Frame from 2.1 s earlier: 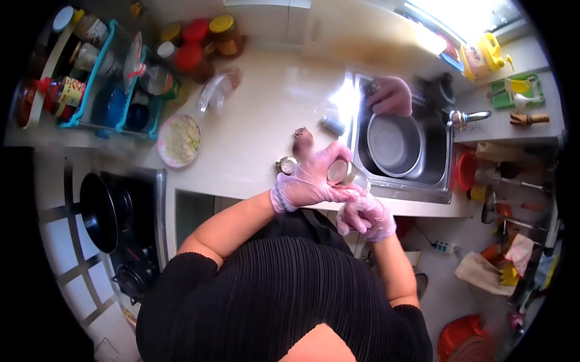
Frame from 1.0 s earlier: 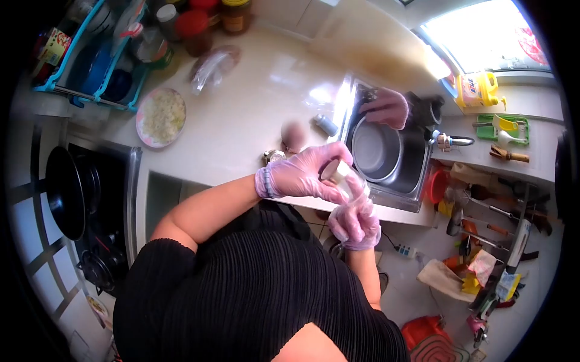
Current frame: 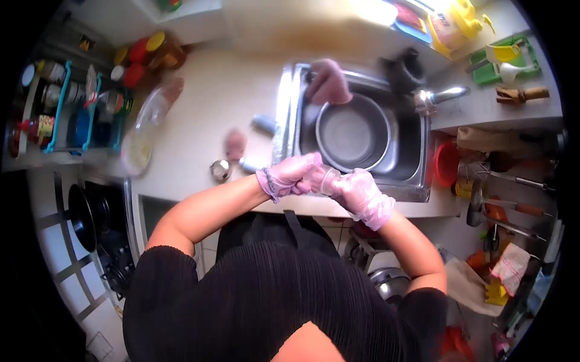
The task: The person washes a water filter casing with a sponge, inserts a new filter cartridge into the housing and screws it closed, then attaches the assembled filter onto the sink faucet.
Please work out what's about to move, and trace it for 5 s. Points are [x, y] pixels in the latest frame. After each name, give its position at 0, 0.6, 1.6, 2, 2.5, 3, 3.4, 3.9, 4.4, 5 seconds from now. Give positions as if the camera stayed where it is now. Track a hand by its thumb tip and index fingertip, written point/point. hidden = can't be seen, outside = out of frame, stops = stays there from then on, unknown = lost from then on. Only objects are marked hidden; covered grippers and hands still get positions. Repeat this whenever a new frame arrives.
clear filter casing with metal end: [324, 180] [365, 133] [373, 124] [386, 119] [391, 129] [388, 125] [383, 117] [387, 134] [363, 112] [369, 131]
left hand: [319, 151]/[325, 167] [361, 122]/[370, 136] [377, 123]/[368, 110] [379, 130]/[388, 102] [382, 141]/[398, 117] [382, 137]/[391, 112] [374, 114]/[373, 107] [374, 105]/[397, 116] [348, 101]/[377, 111] [354, 107]/[374, 124]
right hand: [332, 187]/[324, 178] [420, 107]/[410, 104] [414, 98]/[407, 100] [402, 117]/[391, 121] [405, 124]/[394, 111] [406, 123]/[402, 114] [425, 123]/[410, 114] [402, 139]/[399, 142] [427, 115]/[421, 112] [380, 150]/[374, 131]

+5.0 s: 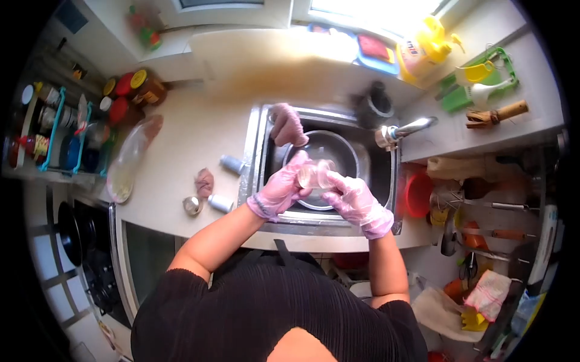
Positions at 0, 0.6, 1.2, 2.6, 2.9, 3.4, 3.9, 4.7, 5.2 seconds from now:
clear filter casing with metal end: [315, 176] [314, 191] [318, 192] [297, 150] [298, 155] [305, 162] [307, 174] [294, 172] [292, 171]
left hand: [300, 153]/[322, 168] [314, 196]/[311, 172] [319, 197]/[317, 175] [275, 146]/[298, 144] [275, 148]/[293, 146] [302, 170]/[302, 147] [306, 181]/[305, 160] [278, 156]/[295, 176] [272, 160]/[296, 171]
right hand: [326, 194]/[321, 176] [321, 202]/[304, 200] [321, 207]/[306, 202] [341, 151]/[335, 143] [327, 155]/[322, 139] [321, 172]/[312, 160] [325, 178]/[308, 168] [337, 184]/[338, 179] [328, 180]/[328, 181]

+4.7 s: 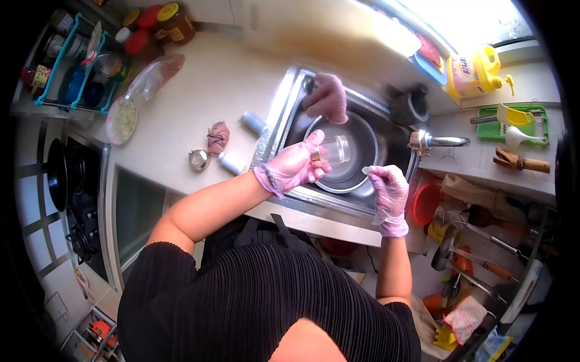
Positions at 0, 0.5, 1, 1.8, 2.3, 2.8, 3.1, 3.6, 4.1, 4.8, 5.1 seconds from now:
clear filter casing with metal end: [331, 151] [330, 150] [318, 154] [313, 140] [314, 147] [317, 149] [337, 147] [360, 166] [356, 169] [351, 157] [355, 159]
yellow sponge: hidden hidden hidden hidden hidden hidden [455, 82] [382, 157] [381, 157] [358, 171] [362, 170]
left hand: [320, 130]/[328, 154] [312, 133]/[333, 151] [308, 153]/[324, 159] [306, 139]/[320, 140] [306, 146]/[320, 146] [312, 148]/[326, 147] [333, 146]/[345, 149] [355, 148]/[365, 143] [341, 147]/[371, 160] [344, 143]/[358, 149] [347, 143]/[363, 154]
right hand: [370, 175]/[372, 170] [364, 169]/[363, 171] [415, 122]/[414, 118] [439, 51]/[437, 49] [434, 58]/[436, 54] [460, 66]/[461, 66] [453, 81]/[458, 81] [366, 162]/[373, 162] [375, 155]/[374, 157] [351, 172]/[353, 174] [357, 165]/[358, 168]

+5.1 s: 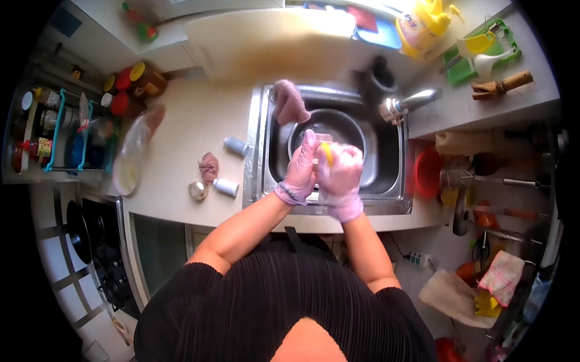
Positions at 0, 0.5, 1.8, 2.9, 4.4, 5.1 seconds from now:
clear filter casing with metal end: [321, 147] [323, 152] [333, 154] [332, 159] [321, 149] [331, 154]
yellow sponge: [326, 154] [338, 144] [350, 144] [357, 133] [336, 159] [365, 156]
left hand: [306, 135]/[329, 140] [307, 135]/[329, 141] [317, 136]/[343, 140] [315, 139]/[336, 151] [309, 132]/[331, 147] [319, 137]/[340, 144]
right hand: [319, 151]/[322, 153] [330, 144]/[335, 146] [354, 136]/[344, 135] [356, 133]/[358, 133] [338, 160]/[339, 148] [363, 152]/[366, 144]

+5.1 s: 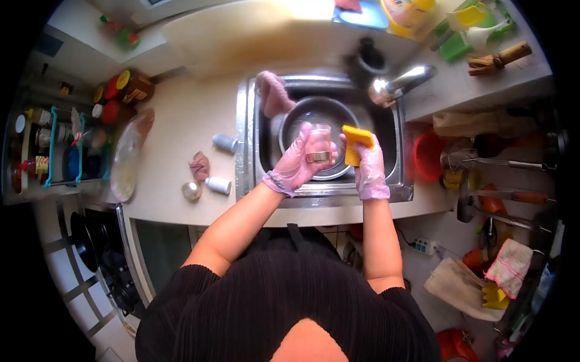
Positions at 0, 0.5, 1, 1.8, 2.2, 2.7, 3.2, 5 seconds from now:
clear filter casing with metal end: [318, 144] [350, 111] [357, 106] [356, 114] [335, 126] [319, 134] [329, 115] hidden
yellow sponge: [356, 143] [386, 115] [383, 113] [397, 112] [388, 125] [377, 142] [374, 153] [358, 5]
left hand: [303, 126]/[327, 132] [341, 92]/[349, 97] [350, 89]/[358, 92] [359, 126]/[357, 107] [331, 109]/[342, 122] [310, 123]/[328, 130] [323, 100]/[337, 109] [222, 184]/[226, 170]
right hand: [354, 139]/[357, 130] [393, 87]/[385, 92] [390, 86]/[379, 89] [397, 112]/[400, 108] [384, 103]/[385, 88] [376, 147]/[378, 138] [374, 154]/[373, 148] [336, 148]/[334, 134]

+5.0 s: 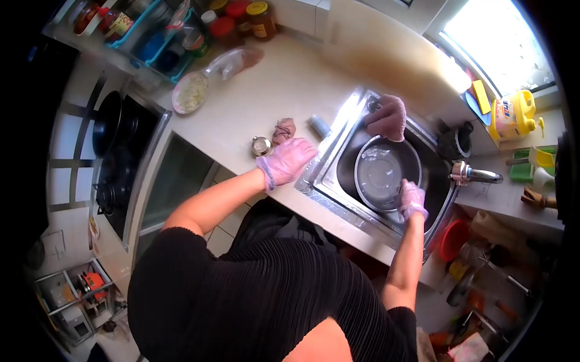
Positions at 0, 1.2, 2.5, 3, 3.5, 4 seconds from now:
clear filter casing with metal end: hidden [395, 197] [384, 197] [368, 183] [354, 175] [357, 187]
white filter cartridge: hidden [385, 189] [376, 188] [368, 173] [347, 169] [346, 182]
round metal filter cap: [261, 146] [261, 146] [261, 146] [274, 146] [294, 147] [321, 172]
left hand: [308, 162]/[320, 152] [375, 188]/[383, 172] [374, 194]/[379, 179] [280, 153]/[277, 127] [279, 124]/[302, 146] [318, 141]/[331, 169]
right hand: [404, 191]/[408, 178] [386, 210]/[407, 186] [405, 195]/[376, 189] [388, 173]/[355, 177] [376, 170]/[346, 164] [369, 190]/[358, 176]

